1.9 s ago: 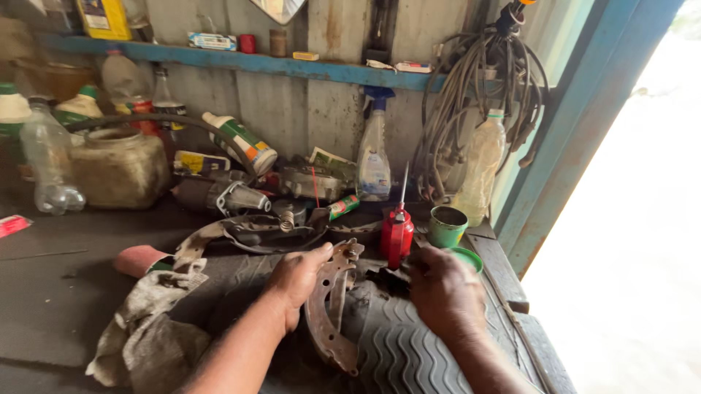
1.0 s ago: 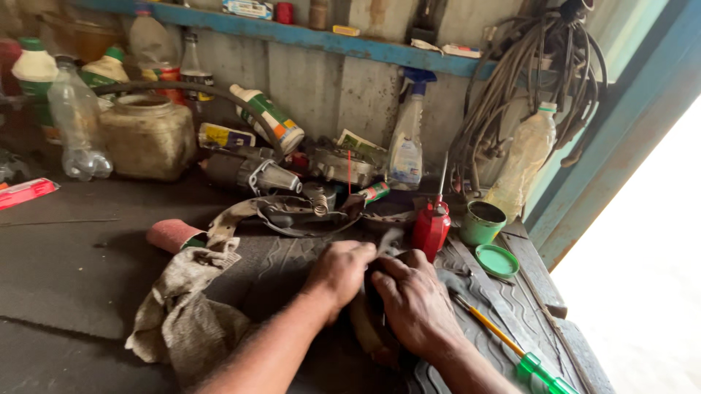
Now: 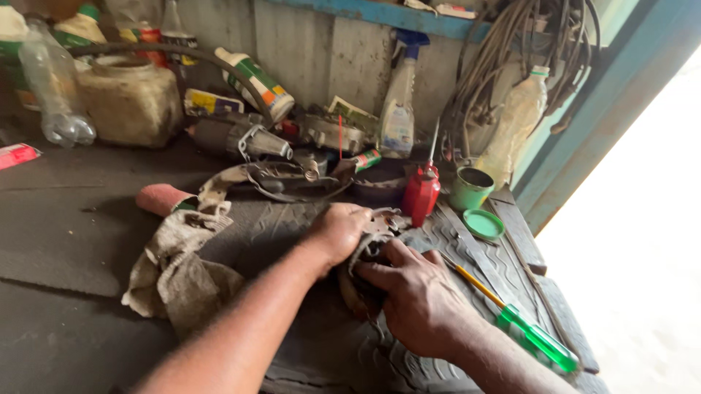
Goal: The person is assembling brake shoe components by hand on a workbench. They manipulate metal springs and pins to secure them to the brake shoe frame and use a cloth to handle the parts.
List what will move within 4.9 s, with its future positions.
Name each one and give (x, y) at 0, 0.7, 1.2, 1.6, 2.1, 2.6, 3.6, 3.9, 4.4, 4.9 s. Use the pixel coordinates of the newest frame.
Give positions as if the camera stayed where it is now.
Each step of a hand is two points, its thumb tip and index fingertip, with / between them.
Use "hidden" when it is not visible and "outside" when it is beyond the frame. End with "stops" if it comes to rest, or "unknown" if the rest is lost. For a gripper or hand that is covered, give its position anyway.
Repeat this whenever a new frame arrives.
curved metal brake shoe with lever: (353, 271) (361, 281) (365, 281) (364, 276) (361, 274) (361, 269) (360, 273) (368, 266) (428, 283) (413, 273)
dark cloth rag: (378, 257) (385, 234) (390, 232) (393, 244) (396, 254) (406, 271) (406, 310) (445, 303) (489, 289) (462, 286)
left hand: (369, 212)/(375, 228) (372, 216)/(374, 232) (372, 217)/(373, 232) (372, 217)/(373, 230) (373, 214)/(368, 233) (374, 216)/(376, 230) (376, 217)/(378, 222) (373, 212)/(377, 215) (427, 255)/(421, 240) (408, 275)/(389, 277)
right hand: (398, 308)/(356, 273) (400, 272)/(375, 228) (400, 259)/(386, 227) (384, 299)/(376, 255) (402, 308)/(376, 270) (403, 325)/(369, 290) (426, 368)/(397, 342) (468, 326)/(463, 308) (532, 285)/(512, 271) (447, 300)/(459, 264)

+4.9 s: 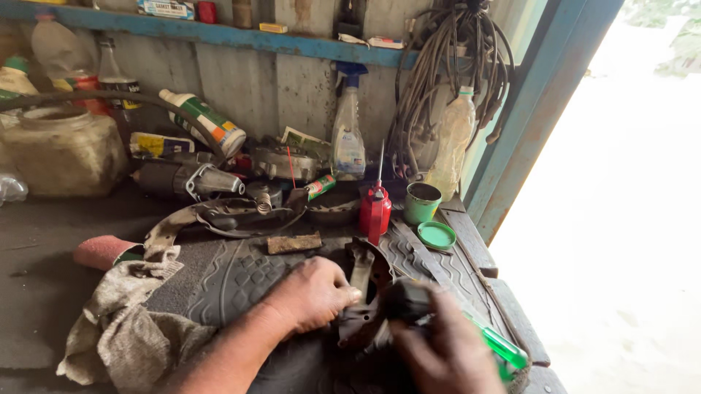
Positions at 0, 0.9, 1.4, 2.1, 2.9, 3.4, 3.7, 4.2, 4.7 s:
curved metal brake shoe with lever: (368, 293) (389, 265) (370, 255) (325, 327) (317, 324) (318, 312) stops
dark cloth rag: (410, 302) (436, 293) (438, 305) (500, 237) (331, 297) (357, 290) (384, 336) (353, 292) (366, 269)
left hand: (362, 295)/(346, 300) (354, 272)/(350, 244) (315, 215)/(321, 214) (356, 295)/(355, 292) (343, 265)/(342, 265) stops
right hand: (396, 318)/(408, 280) (435, 309)/(444, 288) (456, 293)/(443, 284) (492, 238)/(500, 226) (347, 304)/(338, 274) (363, 300)/(339, 281) (405, 333)/(399, 326) (368, 288)/(362, 276) (395, 296)/(370, 267)

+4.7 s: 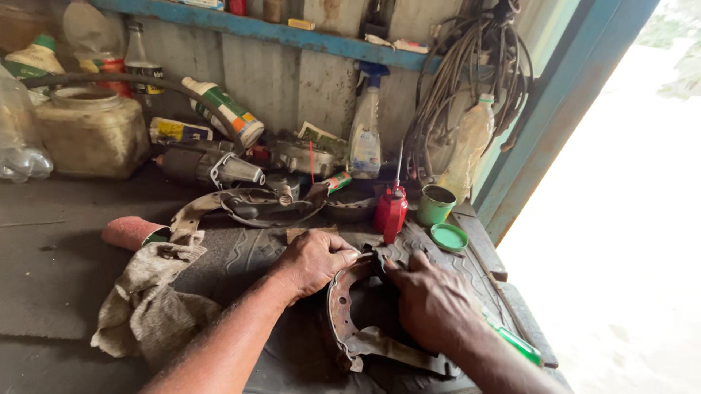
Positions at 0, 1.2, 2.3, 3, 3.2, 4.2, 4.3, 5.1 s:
curved metal brake shoe with lever: (341, 304) (339, 290) (340, 305) stops
dark cloth rag: (386, 263) (345, 338) (447, 229) (448, 245) stops
small brown sandpaper piece: (301, 233) (301, 233) (301, 233) (401, 211) (418, 227) (373, 257) (377, 261) (424, 252)
left hand: (356, 256)/(354, 254) (352, 254)/(350, 254) (299, 212)/(298, 205) (387, 220)/(387, 215) (394, 248)/(393, 239) (360, 255)/(360, 251) stops
right hand: (410, 290)/(385, 261) (371, 343)/(352, 338) (496, 217)/(496, 201) (417, 224)/(409, 204) (421, 221)/(412, 214) (399, 283)/(379, 266) (391, 293)/(381, 288) (448, 252)/(437, 242)

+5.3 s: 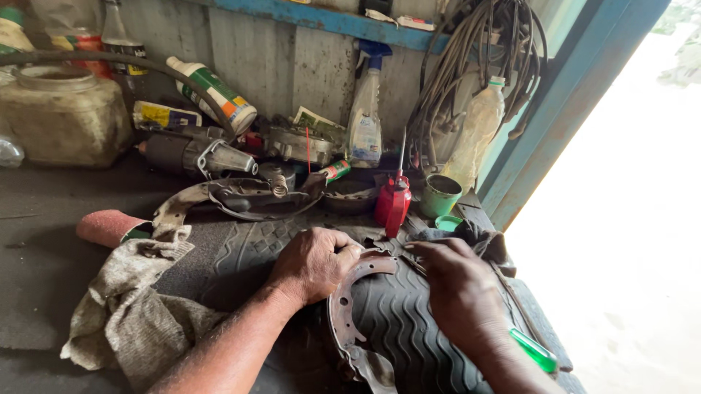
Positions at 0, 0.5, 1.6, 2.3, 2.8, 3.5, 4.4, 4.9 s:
small brown sandpaper piece: (410, 252) (370, 269) (378, 261) (387, 262) (393, 263) (393, 268) hidden hidden
right hand: (432, 269)/(416, 252) (388, 296)/(367, 273) (393, 292)/(372, 272) (384, 296)/(359, 276) (403, 289)/(385, 278) (413, 293)/(391, 275) (390, 288)/(372, 269) (399, 290)/(370, 268)

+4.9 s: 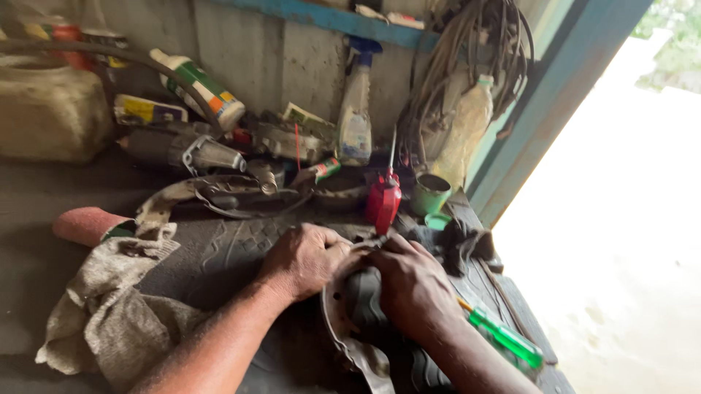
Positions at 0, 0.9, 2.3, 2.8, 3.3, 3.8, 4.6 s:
small brown sandpaper piece: hidden hidden hidden hidden (373, 266) (375, 257) (390, 251)
right hand: (387, 288)/(359, 266) (362, 293)/(332, 281) (368, 300)/(327, 279) (386, 283)/(350, 268) (402, 273)/(372, 257) (391, 279)/(379, 275) (416, 261)/(395, 248)

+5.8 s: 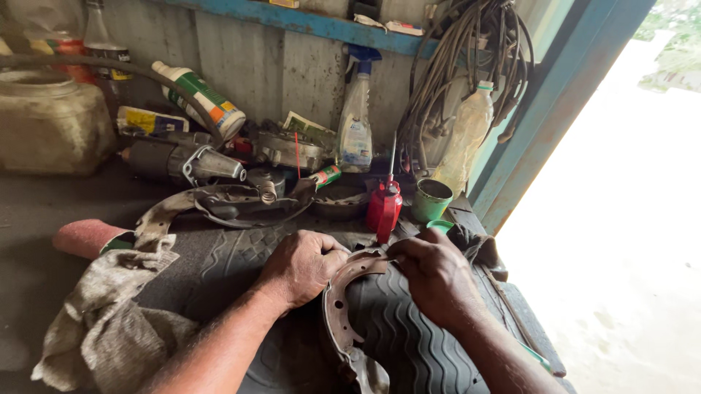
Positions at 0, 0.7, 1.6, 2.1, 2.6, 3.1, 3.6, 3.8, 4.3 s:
small brown sandpaper piece: (390, 257) (403, 259) (386, 259) (385, 258) (379, 261) (360, 261) (349, 265) (347, 266) (343, 270)
right hand: (394, 259)/(386, 251) (403, 259)/(412, 238) (397, 273)/(385, 263) (398, 281)/(377, 270) (400, 271)/(382, 264) (385, 274)/(360, 259) (377, 278)/(355, 268) (369, 285)/(346, 278) (362, 283)/(338, 279)

